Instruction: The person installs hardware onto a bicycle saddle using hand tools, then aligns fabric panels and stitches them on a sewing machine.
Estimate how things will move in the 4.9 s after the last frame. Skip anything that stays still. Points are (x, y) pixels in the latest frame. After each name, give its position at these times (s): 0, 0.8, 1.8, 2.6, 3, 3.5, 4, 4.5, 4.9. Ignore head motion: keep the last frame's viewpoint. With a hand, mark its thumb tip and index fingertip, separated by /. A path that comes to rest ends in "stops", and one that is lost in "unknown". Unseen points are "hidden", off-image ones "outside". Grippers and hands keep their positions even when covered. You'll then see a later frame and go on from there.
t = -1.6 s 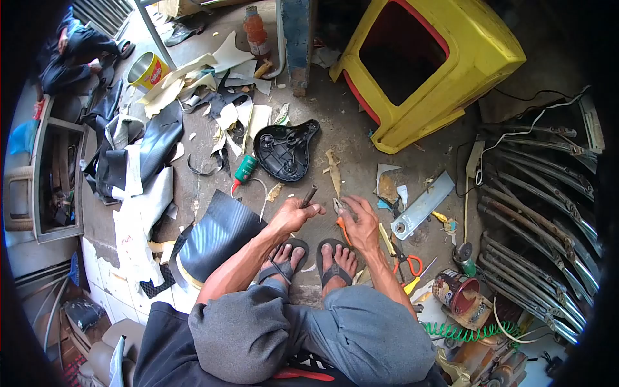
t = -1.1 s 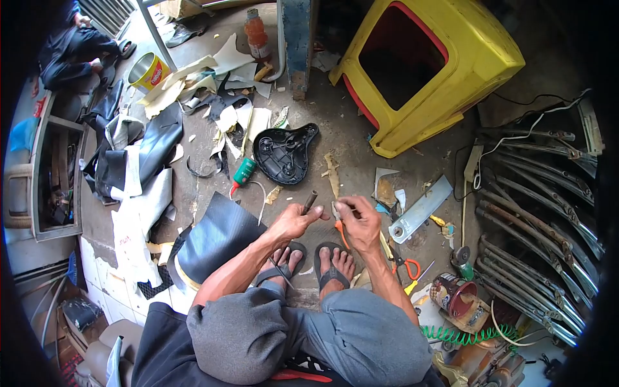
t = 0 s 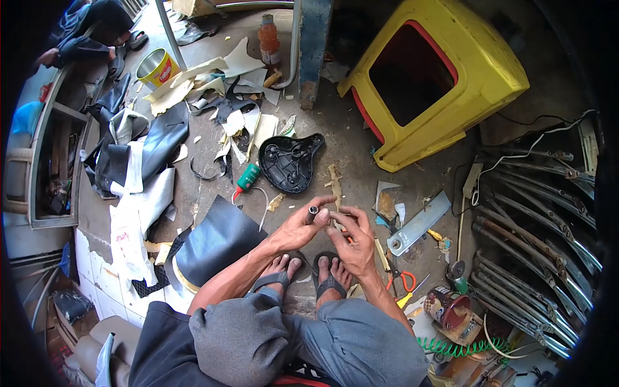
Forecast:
black bicycle saddle: (289, 162) (289, 162) (289, 162) (289, 162) (292, 159) (297, 137) (298, 137) (300, 135) (310, 143)
T-handle socket wrench: (308, 219) (304, 232) (285, 229) (331, 221) (348, 218) (348, 206) (342, 209) (341, 207) (341, 212)
left hand: (331, 214)/(334, 204) (328, 229)/(326, 197) (317, 223)/(319, 207) (324, 200)/(324, 185) (283, 177)/(272, 178) (287, 163)/(274, 144) (289, 166)/(273, 142) (285, 167)/(269, 143) (290, 171)/(275, 144)
right hand: (332, 228)/(334, 214) (344, 220)/(339, 214) (340, 228)/(336, 221) (322, 240)/(318, 233) (347, 232)/(348, 223) (360, 224)/(363, 212) (351, 227)/(354, 216) (354, 226)/(354, 214) (350, 229)/(350, 214)

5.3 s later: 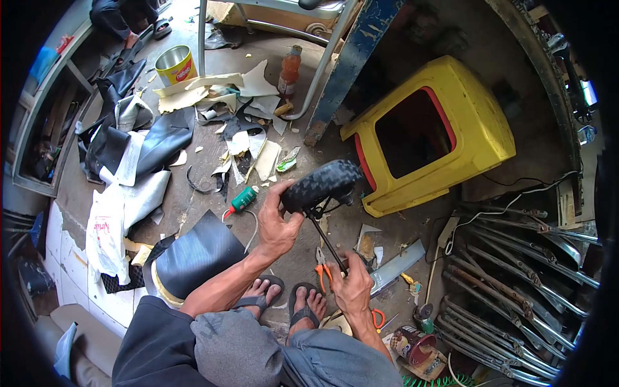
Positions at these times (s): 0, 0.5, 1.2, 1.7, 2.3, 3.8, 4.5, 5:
black bicycle saddle: (322, 187) (344, 214) (345, 213) (348, 217) (349, 222) (307, 196) stops
T-handle socket wrench: (334, 254) (330, 264) (350, 263) (349, 262) (345, 261) (391, 250) (394, 238) (395, 240)
left hand: (300, 210)/(292, 182) (310, 234)/(318, 209) (320, 242)/(316, 214) (325, 246)/(320, 218) (326, 245)/(324, 220) (294, 215)/(293, 195) (298, 212)/(298, 197) (300, 212)/(302, 198)
right hand: (335, 262)/(340, 253) (329, 266)/(328, 268) (352, 264)/(354, 263) (347, 264)/(350, 264) (344, 262)/(347, 264) (340, 238)/(346, 237) stops

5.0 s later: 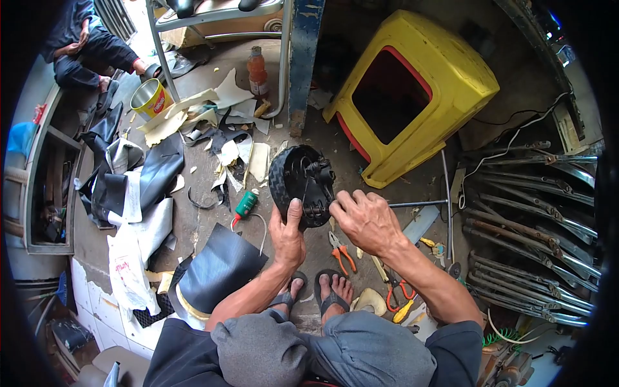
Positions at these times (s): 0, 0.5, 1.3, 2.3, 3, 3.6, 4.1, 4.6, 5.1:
black bicycle saddle: (302, 185) (298, 183) (295, 185) (321, 198) (319, 202) (292, 179) (282, 174) (272, 173) (273, 183)
T-handle socket wrench: (395, 205) (391, 217) (380, 243) (357, 262) (362, 275) (348, 251) (330, 255) (330, 242) (342, 223)
left hand: (293, 200)/(294, 188) (295, 210)/(281, 189) (284, 208)/(273, 186) (316, 226)/(295, 195) (309, 216)/(297, 206) (280, 195)/(273, 179) (266, 184)/(255, 170) (259, 185)/(251, 177) (265, 195)/(256, 187)
right hand: (342, 214)/(345, 210) (339, 219)/(343, 216) (348, 233)/(345, 227) (326, 236)/(326, 233) (391, 326)/(388, 292) (380, 283)/(372, 262) (351, 271)/(345, 265) (357, 255)/(356, 247) (391, 241)/(383, 215)

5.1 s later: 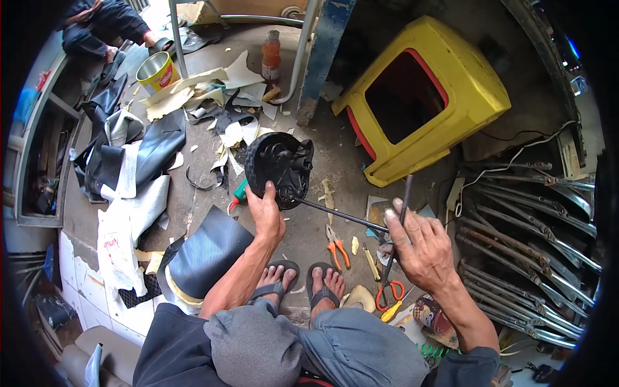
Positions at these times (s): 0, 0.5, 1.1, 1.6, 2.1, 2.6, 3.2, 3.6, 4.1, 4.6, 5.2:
black bicycle saddle: (279, 169) (273, 167) (287, 154) (281, 155) (284, 161) (277, 157) (272, 164) (272, 158) (281, 167) (354, 219) (335, 206)
T-handle socket wrench: (350, 217) (346, 214) (350, 213) (334, 220) (326, 225) (330, 228) (324, 239) (341, 236) (379, 265) (409, 260) (409, 260)
left hand: (269, 181)/(260, 172) (263, 178)/(254, 168) (275, 159)/(268, 153) (268, 160)/(265, 148) (269, 158)/(268, 152) (260, 160)/(261, 155) (255, 172)/(254, 164) (256, 155)/(246, 151) (247, 163)/(260, 157) (311, 203)/(321, 208) (312, 196)/(334, 199)
right hand: (396, 240)/(392, 213) (377, 231)/(396, 223) (397, 222)/(415, 203) (381, 255)/(366, 225) (366, 254)/(349, 225) (366, 260)/(358, 233) (356, 266)/(351, 251) (384, 275)/(384, 261) (402, 280)/(401, 280) (426, 190)/(393, 191) (273, 288)/(269, 243)

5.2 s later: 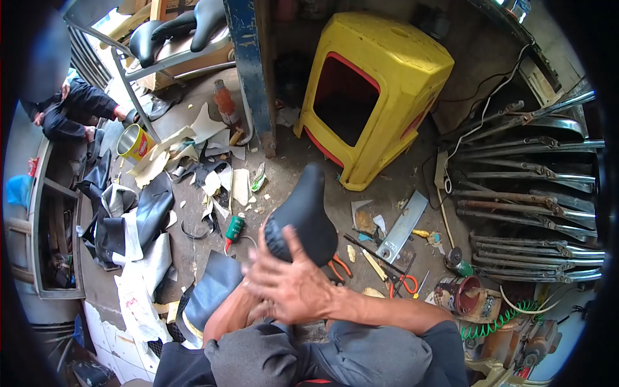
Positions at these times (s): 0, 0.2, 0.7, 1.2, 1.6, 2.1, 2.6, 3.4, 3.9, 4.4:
black bicycle saddle: (304, 223) (308, 225) (309, 256) (272, 242) (256, 224) (264, 230) (283, 228) (151, 14) (172, 5) (159, 45)
left hand: (279, 220)/(302, 217) (277, 230)/(299, 228) (279, 243)/(301, 241) (276, 265)/(299, 266) (287, 284)/(309, 287) (268, 230)/(288, 224) (239, 222)/(274, 220) (117, 21)/(126, 18) outside/(155, 6) (195, 170)/(194, 159)
right hand: (255, 307)/(244, 269) (258, 306)/(235, 272) (296, 177)/(315, 181) (305, 220)/(306, 169) (292, 232)/(302, 191) (312, 193)/(303, 192) (293, 216)/(300, 198) (322, 229)/(321, 224) (331, 236)/(331, 231) (367, 226)/(366, 221)

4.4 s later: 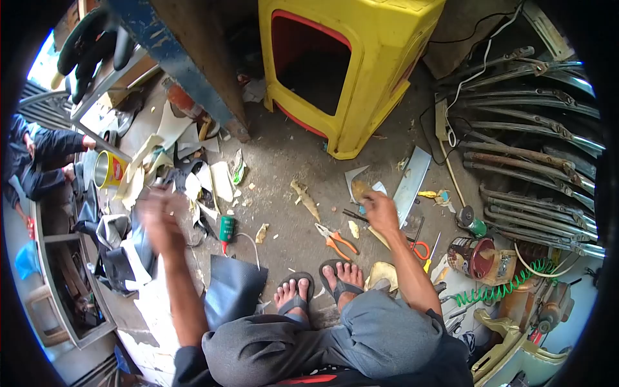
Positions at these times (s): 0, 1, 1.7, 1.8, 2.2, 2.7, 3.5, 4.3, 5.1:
T-handle socket wrench: (377, 224) (292, 240) (288, 240) (287, 241) (286, 243) (287, 241) stops
orange-handled pliers: (333, 238) (327, 238) (339, 223) (341, 223) (338, 221) (339, 229) (342, 224) (329, 251) (367, 236)
left hand: (159, 199)/(156, 185) (296, 234)/(305, 231) (292, 231)/(299, 231) (291, 231)/(298, 230) (289, 235)/(296, 236) (289, 230)/(296, 233) (288, 228)/(296, 232) (302, 232)/(298, 221) (299, 233)/(297, 227)
right hand: (365, 201)/(364, 195) (324, 234)/(330, 215) (338, 225)/(341, 207) (338, 225)/(339, 211) (337, 226)/(337, 213) (336, 227)/(335, 215) (338, 227)/(337, 215) (338, 231)/(321, 224) (322, 233)/(321, 216)

